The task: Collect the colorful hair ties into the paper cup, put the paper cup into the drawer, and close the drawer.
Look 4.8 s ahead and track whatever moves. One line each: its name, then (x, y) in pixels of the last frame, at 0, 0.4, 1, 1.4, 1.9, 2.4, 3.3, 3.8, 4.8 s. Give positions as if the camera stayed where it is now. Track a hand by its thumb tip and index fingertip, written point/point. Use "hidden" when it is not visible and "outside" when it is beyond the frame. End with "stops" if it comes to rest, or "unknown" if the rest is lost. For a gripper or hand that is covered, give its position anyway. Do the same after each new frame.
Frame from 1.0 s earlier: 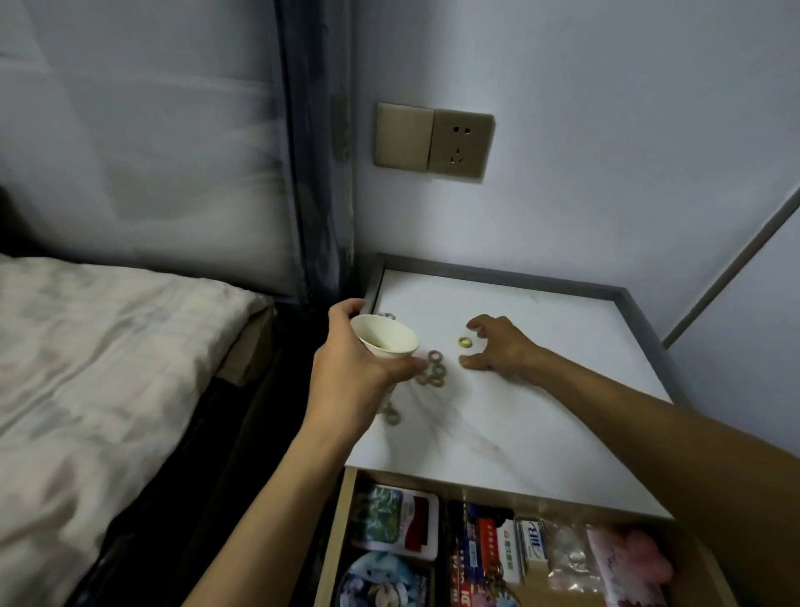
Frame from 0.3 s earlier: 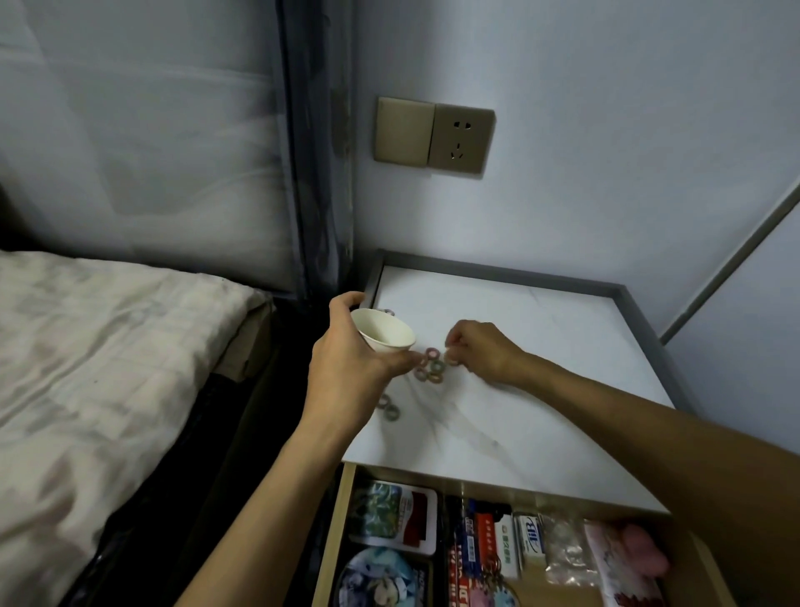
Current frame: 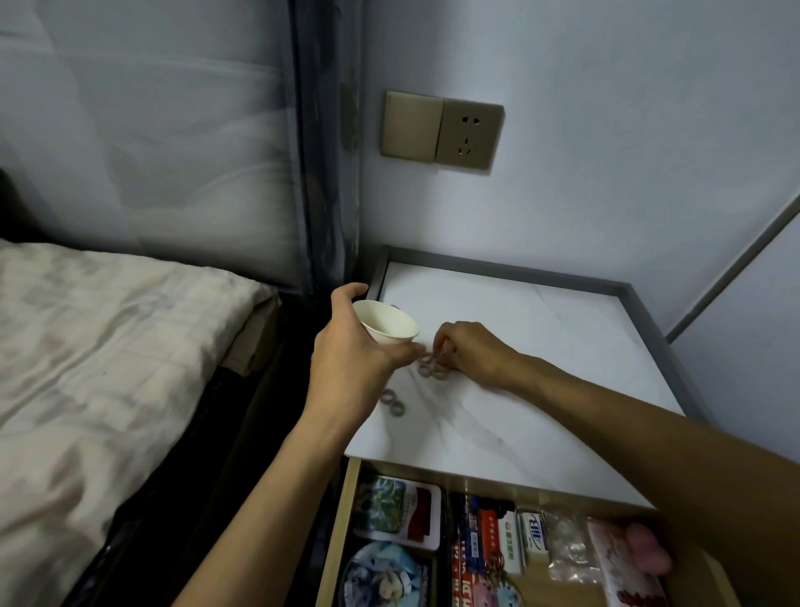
white paper cup: (385, 329) (389, 333) (402, 325) (325, 304) (310, 299) (327, 309) (396, 332) (351, 314) (400, 342)
pale purple hair ties: (393, 307) (393, 307) (393, 307) (393, 307) (372, 318) hidden hidden hidden hidden
mauve hair ties: hidden hidden hidden (374, 358) (374, 358) (369, 355) (403, 331) hidden hidden
pink and orange hair ties: (431, 370) (431, 370) (431, 370) (431, 370) (431, 370) (431, 370) (431, 370) (426, 363) (417, 323)
left hand: (424, 345)/(367, 282) (428, 349)/(372, 286) (441, 345)/(384, 275) (372, 311)/(303, 261) (361, 306)/(290, 259) (376, 314)/(302, 265) (438, 352)/(376, 277) (400, 329)/(331, 263) (439, 366)/(381, 288)
right hand: (442, 356)/(437, 350) (464, 357)/(459, 362) (400, 312)/(383, 301) (404, 306)/(410, 299) (376, 325)/(378, 323) (372, 360)/(370, 360) (400, 309)/(382, 301) (422, 375)/(417, 355) (420, 316)/(406, 309)

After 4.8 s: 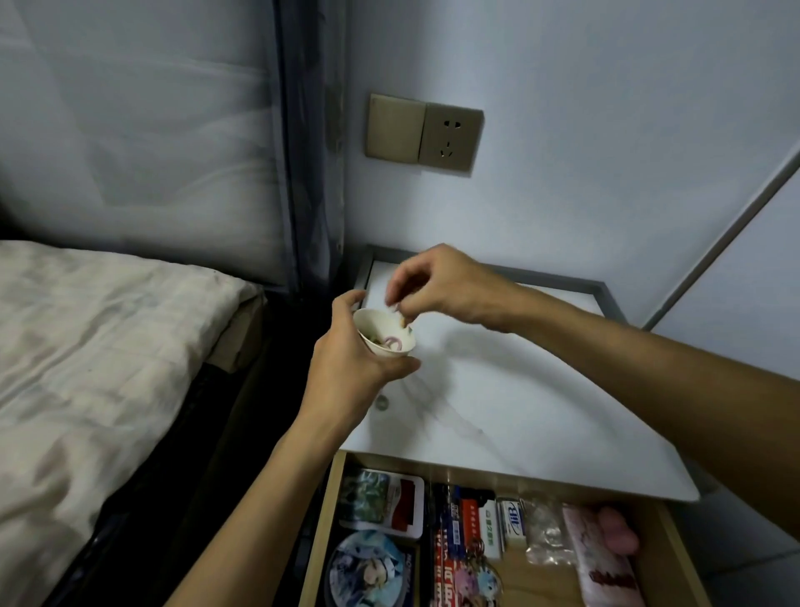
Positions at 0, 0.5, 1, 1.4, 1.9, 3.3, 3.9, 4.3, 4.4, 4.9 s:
white paper cup: (384, 337) (339, 322) (331, 331) (529, 410) hidden outside hidden hidden hidden hidden
wooden nightstand drawer: (500, 541) (500, 541) (500, 541) (500, 541) (500, 541) (500, 541) (501, 605) (501, 579) (498, 557) (489, 510)
pink and orange hair ties: (400, 319) (347, 319) hidden hidden hidden hidden hidden hidden hidden hidden
grey-green and brown hair ties: (381, 402) (381, 402) (401, 395) (439, 332) hidden hidden hidden hidden hidden hidden
left hand: (421, 359)/(366, 285) (387, 336)/(330, 277) (386, 338)/(332, 281) (459, 397)/(417, 326) (543, 461)/(508, 373) outside (513, 606)/(491, 574) (501, 577)/(477, 545) (496, 565)/(470, 537) (473, 521)/(454, 506)
right hand: (403, 312)/(390, 305) (416, 310)/(394, 308) (401, 400)/(399, 401) (443, 338)/(439, 332) (527, 393)/(522, 385) outside outside outside outside (535, 535)/(543, 499)

